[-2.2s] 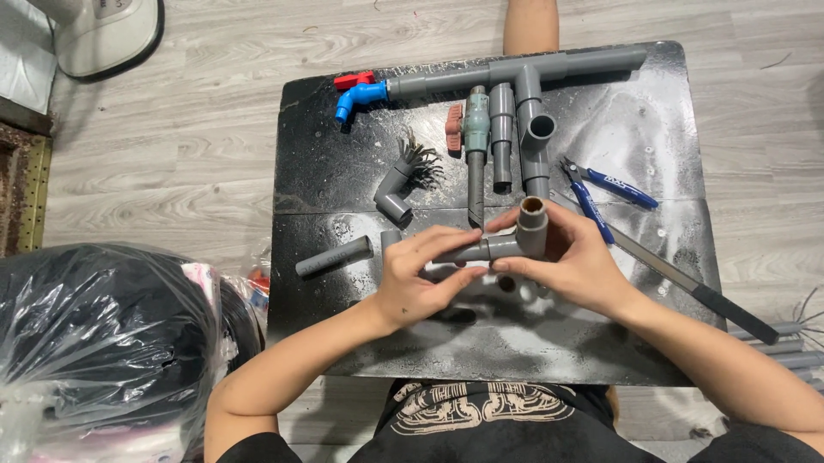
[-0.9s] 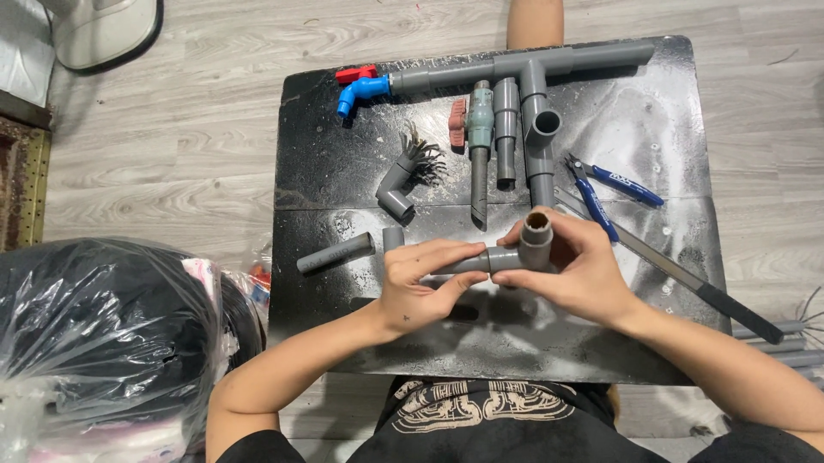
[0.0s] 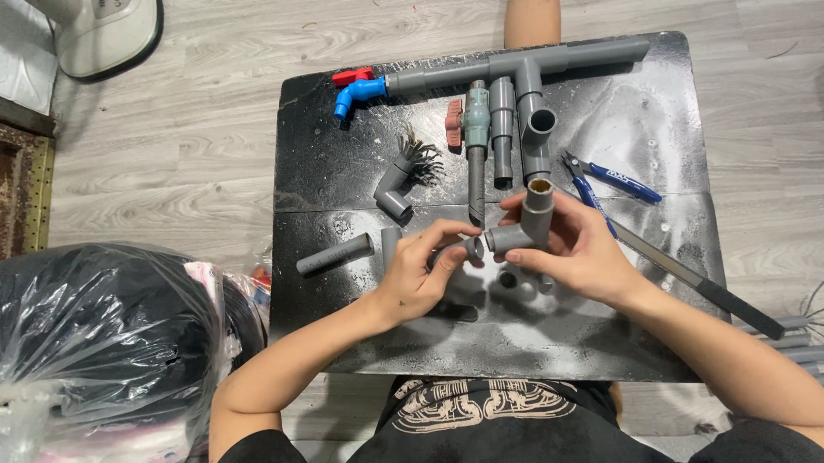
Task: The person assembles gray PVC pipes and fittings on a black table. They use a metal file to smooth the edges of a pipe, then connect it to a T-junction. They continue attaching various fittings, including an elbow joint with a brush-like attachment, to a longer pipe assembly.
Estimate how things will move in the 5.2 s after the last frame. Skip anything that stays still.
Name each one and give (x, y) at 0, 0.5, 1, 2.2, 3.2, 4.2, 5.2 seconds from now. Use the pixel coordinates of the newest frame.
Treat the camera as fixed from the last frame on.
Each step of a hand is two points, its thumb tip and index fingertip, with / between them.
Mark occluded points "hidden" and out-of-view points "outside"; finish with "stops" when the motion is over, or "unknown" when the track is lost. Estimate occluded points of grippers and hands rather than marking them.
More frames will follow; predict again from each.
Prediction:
gray PVC T-junction with pipe stubs: (532, 225) (524, 222) (521, 223) (491, 241) (477, 208) (480, 219) (464, 214)
short gray PVC pipe: (461, 251) (459, 261) (464, 258) (439, 268) (435, 255) (428, 239) (421, 251)
left hand: (463, 244)/(478, 231) (479, 271)/(479, 243) (478, 265)/(476, 242) (482, 263)/(476, 239) (469, 243)/(453, 213) (449, 236)/(443, 223) (436, 235)/(436, 229)
right hand: (507, 261)/(507, 205) (510, 261)/(513, 193) (509, 263)/(510, 199) (508, 295)/(494, 199) (518, 246)/(522, 175) (524, 223)/(527, 171) (512, 254)/(503, 214)

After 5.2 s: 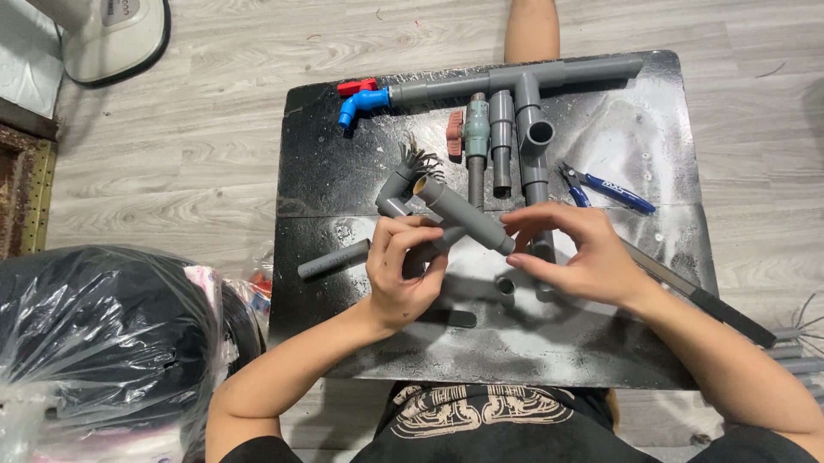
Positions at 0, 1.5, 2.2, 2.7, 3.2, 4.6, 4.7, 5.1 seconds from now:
gray PVC T-junction with pipe stubs: (465, 219) (521, 237) (521, 234) (520, 219) (575, 190) (533, 236) (533, 237) (545, 222)
short gray PVC pipe: (422, 255) (458, 260) (460, 261) (459, 261) (509, 231) (576, 301) (577, 302) (588, 292)
left hand: (438, 239)/(438, 233) (476, 261)/(478, 242) (481, 259)/(481, 240) (482, 278)/(478, 234) (488, 286)/(486, 228) (476, 275)/(477, 252) (479, 275)/(477, 251) (472, 265)/(478, 255)
right hand: (511, 258)/(502, 219) (513, 262)/(501, 239) (513, 249)/(499, 237) (522, 257)/(503, 210) (581, 214)/(575, 175) (537, 245)/(520, 225) (536, 240)/(517, 223) (555, 217)/(532, 204)

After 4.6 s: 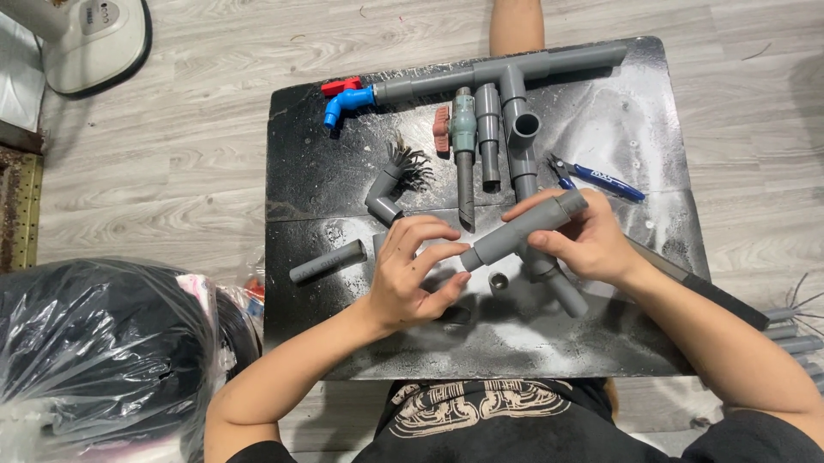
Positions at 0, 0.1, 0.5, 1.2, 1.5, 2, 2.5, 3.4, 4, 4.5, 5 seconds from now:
gray PVC T-junction with pipe stubs: (523, 231) (523, 232) (535, 217) (662, 129) (685, 63) (697, 49) (660, 36) (763, 98) (681, 176) (660, 60) (644, 51)
short gray PVC pipe: (568, 295) (569, 296) (580, 285) (672, 219) (707, 134) (696, 107) (653, 101) (748, 162) (685, 244) (672, 109) (651, 101)
long gray pipe assembly with blue tap: (510, 69) (510, 69) (510, 69) (510, 69) (510, 69) (510, 69) (510, 69) (510, 69) (510, 69) (496, 75) (492, 75)
blue-handled cutting pliers: (590, 177) (590, 177) (590, 177) (590, 177) (590, 177) (590, 177) (580, 184) (565, 185) stops
long metal file with black handle: (666, 264) (666, 264) (666, 264) (666, 264) (666, 264) (655, 244) (647, 240) (611, 286) stops
left hand: (467, 273)/(467, 249) (470, 273)/(467, 249) (463, 262)/(468, 252) (458, 261)/(457, 251) (458, 257)/(458, 247) (455, 255)/(453, 244) (457, 257)/(457, 249) (459, 257)/(458, 248) (448, 255)/(447, 242) (413, 87)/(415, 77) (409, 100)/(412, 79)
right hand: (527, 240)/(509, 220) (525, 235)/(506, 218) (544, 211)/(521, 199) (685, 112)/(646, 116) (707, 39)/(720, 22) (727, 34)/(740, 25) (691, 26)/(702, 13) (789, 93)/(815, 76) (707, 168)/(730, 140) (686, 46)/(694, 32) (671, 37)/(677, 26)

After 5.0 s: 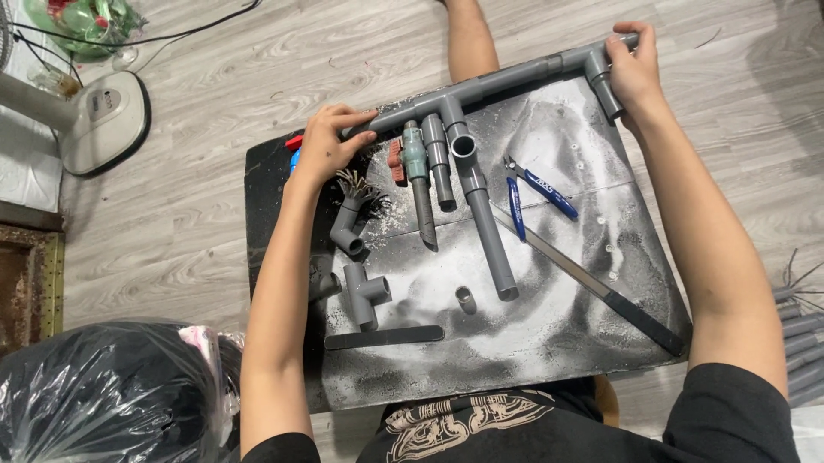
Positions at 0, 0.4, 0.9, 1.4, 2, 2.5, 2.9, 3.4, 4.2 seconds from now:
gray PVC T-junction with pipe stubs: (591, 55) (588, 55) (588, 55) (592, 79) stops
short gray PVC pipe: (608, 99) (606, 100) (606, 98) (610, 125) (611, 121) (612, 120) (609, 121) (613, 117) (613, 113)
right hand: (612, 39)/(616, 28) (604, 38)/(613, 25) (600, 38)/(610, 26) (598, 65)/(608, 65) (588, 67)/(607, 65) (590, 66)/(609, 64) (613, 51)/(609, 66) (623, 38)/(620, 59) (628, 37)/(612, 54)

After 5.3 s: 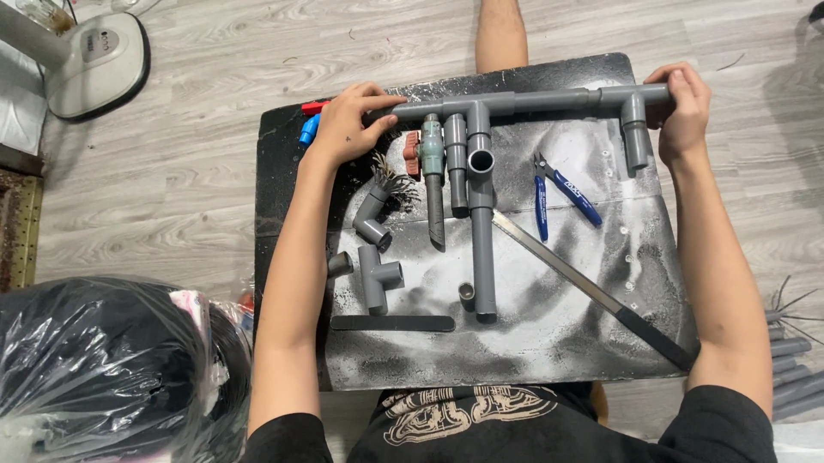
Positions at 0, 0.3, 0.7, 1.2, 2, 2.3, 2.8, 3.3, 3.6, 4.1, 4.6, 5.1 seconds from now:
gray PVC T-junction with pipe stubs: (631, 98) (627, 98) (620, 96) (619, 98) (621, 97) (624, 96) (623, 97) (625, 98) (625, 97) (619, 100) (611, 90) (615, 84)
short gray PVC pipe: (637, 147) (637, 145) (626, 144) (624, 146) (627, 144) (628, 144) (630, 144) (632, 146) (631, 146) (627, 147) (618, 138) (621, 132)
right hand: (672, 75)/(653, 84) (636, 86)/(643, 85) (628, 84)/(641, 81) (629, 87)/(641, 88) (633, 85)/(645, 86) (635, 84)/(645, 87) (636, 86)/(645, 86) (636, 86)/(647, 86) (637, 86)/(647, 87) (629, 88)/(640, 86) (625, 82)/(656, 50) (488, 245)/(482, 205)

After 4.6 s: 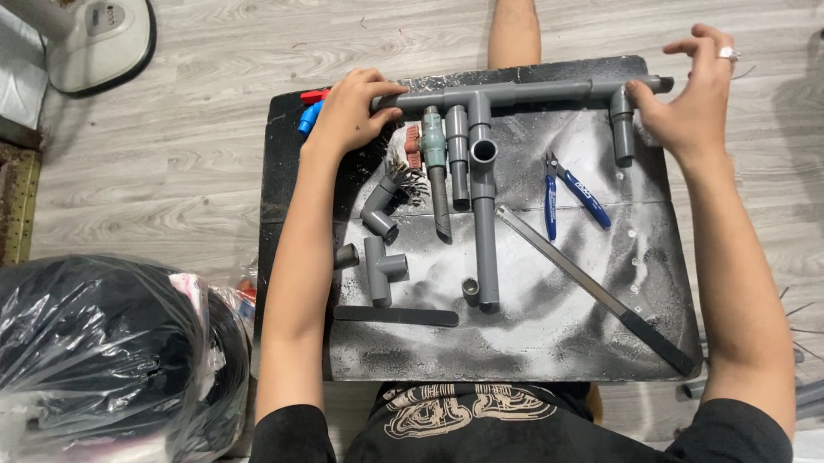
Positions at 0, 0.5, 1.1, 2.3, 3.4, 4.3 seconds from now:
gray PVC T-junction with pipe stubs: (621, 90) (626, 84) (626, 84) (626, 84) (626, 84) (642, 63)
gray elbow with brush-like end: (380, 199) (380, 199) (380, 199) (380, 199) (386, 188) (720, 77)
left hand: (400, 112)/(406, 90) (417, 114)/(419, 83) (433, 147)/(437, 143) (414, 167)/(409, 140) (400, 218)/(380, 171) (613, 119)/(650, 58)
right hand: (635, 83)/(668, 51) (491, 238)/(487, 198) (476, 269)/(482, 250) (461, 279)/(450, 259) (456, 293)/(450, 256) (711, 89)/(733, 56)

